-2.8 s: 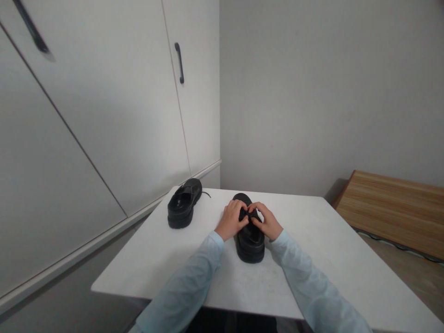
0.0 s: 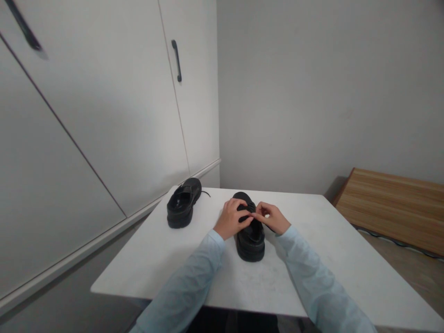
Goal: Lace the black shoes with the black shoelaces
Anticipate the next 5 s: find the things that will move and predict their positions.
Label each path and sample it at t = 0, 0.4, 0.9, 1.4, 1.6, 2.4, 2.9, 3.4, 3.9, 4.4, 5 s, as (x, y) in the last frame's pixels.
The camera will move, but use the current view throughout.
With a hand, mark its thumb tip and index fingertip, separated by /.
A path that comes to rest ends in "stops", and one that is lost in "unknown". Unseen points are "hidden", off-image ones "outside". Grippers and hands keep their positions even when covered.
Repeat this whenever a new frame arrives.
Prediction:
black shoelace: (254, 216) (253, 217) (247, 211) (251, 211) (251, 211) (249, 207) (249, 209) (252, 206) (254, 204) stops
left hand: (252, 218)/(251, 217) (248, 214)/(249, 221) (225, 196)/(229, 215) (246, 209)/(251, 204) (249, 214)/(251, 204) (246, 217)/(248, 202) stops
right hand: (251, 215)/(257, 217) (252, 218)/(254, 214) (253, 209)/(254, 211) (252, 210)/(253, 211) (251, 210)/(253, 211) (250, 202)/(249, 205) (248, 208)/(252, 209) (256, 205)/(256, 207) (259, 199)/(258, 203) (261, 194)/(260, 201) (260, 196)/(263, 198)

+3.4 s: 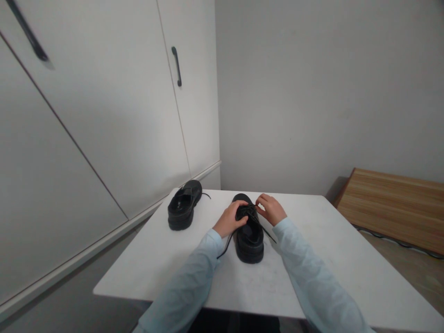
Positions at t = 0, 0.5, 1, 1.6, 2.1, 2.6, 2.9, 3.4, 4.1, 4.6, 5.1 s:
black shoelace: (253, 208) (254, 206) (255, 205) (256, 205) (255, 206) (245, 212) (247, 213) (246, 213) stops
left hand: (247, 218)/(249, 205) (247, 218)/(249, 205) (247, 218)/(249, 205) (246, 218)/(249, 205) (248, 218)/(249, 206) (243, 208)/(242, 209) (247, 213)/(244, 212) (245, 211)/(244, 211) (245, 213)/(242, 212) (243, 210)/(243, 211) (246, 213)/(240, 202)
right hand: (256, 206)/(256, 208) (258, 201)/(258, 204) (260, 195)/(260, 203) (260, 198)/(263, 200) (258, 200)/(261, 200) (249, 220)/(243, 203) stops

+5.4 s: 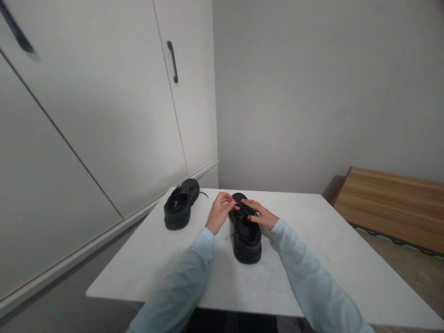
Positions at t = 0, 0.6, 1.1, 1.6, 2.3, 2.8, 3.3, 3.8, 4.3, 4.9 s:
black shoelace: (239, 208) (235, 207) (237, 205) (243, 208) (248, 209) stops
left hand: (236, 201)/(231, 199) (232, 200)/(232, 198) (235, 203)/(235, 201) (236, 204)/(238, 211) (244, 217)/(245, 208) (243, 216)/(246, 206) (238, 209)/(244, 204) stops
right hand: (246, 218)/(240, 202) (246, 218)/(240, 201) (246, 218)/(240, 202) (250, 206)/(248, 204) (247, 207)/(249, 209) (248, 204)/(250, 207) (248, 204)/(249, 206) (249, 206)/(251, 207) (247, 207)/(250, 208) (249, 203)/(251, 205)

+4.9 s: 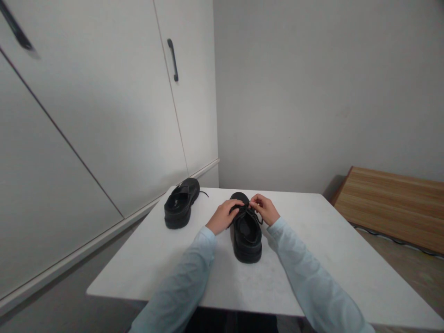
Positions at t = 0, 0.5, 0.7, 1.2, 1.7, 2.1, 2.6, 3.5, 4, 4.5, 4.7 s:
black shoelace: (249, 206) (250, 206) (250, 206) (251, 205) (252, 206) (252, 207) (255, 206) (257, 201) stops
left hand: (239, 209)/(244, 205) (238, 209)/(244, 206) (238, 206)/(243, 205) (246, 221)/(245, 204) stops
right hand: (249, 202)/(251, 205) (250, 205)/(251, 198) (252, 204)/(252, 197) (252, 202)/(253, 197) (253, 203)/(253, 201) (251, 209)/(253, 208) (257, 208)/(258, 209) (264, 194)/(269, 195) (264, 195)/(268, 195) stops

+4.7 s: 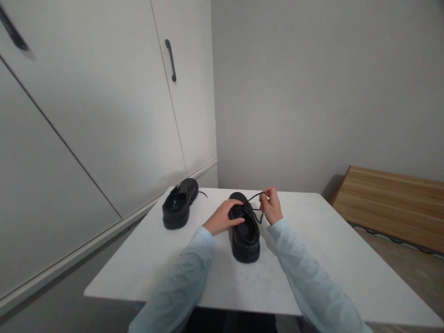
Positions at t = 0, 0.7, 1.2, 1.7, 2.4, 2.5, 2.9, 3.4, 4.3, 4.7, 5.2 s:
black shoelace: (255, 199) (252, 205) (241, 207) (240, 207) (239, 207) (240, 207) (240, 207) (240, 207) (237, 207) (236, 207) (232, 204)
left hand: (243, 220)/(243, 205) (243, 219)/(243, 205) (237, 209)/(236, 207) (236, 207)/(236, 207) (235, 204)/(235, 204) (236, 205)/(234, 204) (236, 207)/(235, 207) (237, 205)/(236, 208) (233, 207)/(233, 205) (234, 211)/(233, 207) (224, 202)/(222, 198)
right hand: (260, 194)/(264, 193) (257, 205)/(250, 194) (243, 215)/(240, 202) stops

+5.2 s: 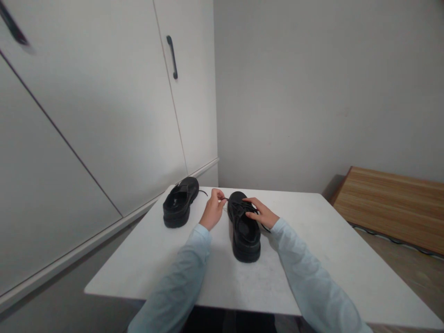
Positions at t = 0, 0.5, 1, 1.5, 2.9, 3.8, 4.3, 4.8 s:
black shoelace: (232, 203) (234, 204) (235, 205) (234, 205) (232, 202) (241, 206) (246, 206) (247, 205)
left hand: (225, 201)/(222, 197) (227, 197)/(221, 195) (234, 208)/(232, 204) (230, 208)/(229, 205) (220, 198)/(224, 202) (234, 207)/(235, 204) (236, 211)/(240, 200) (234, 205)/(239, 201)
right hand: (246, 214)/(242, 200) (246, 214)/(242, 201) (246, 214)/(242, 201) (246, 214)/(242, 201) (247, 214)/(243, 201) (248, 207)/(250, 203) (249, 204)/(252, 206) (252, 201)/(253, 203)

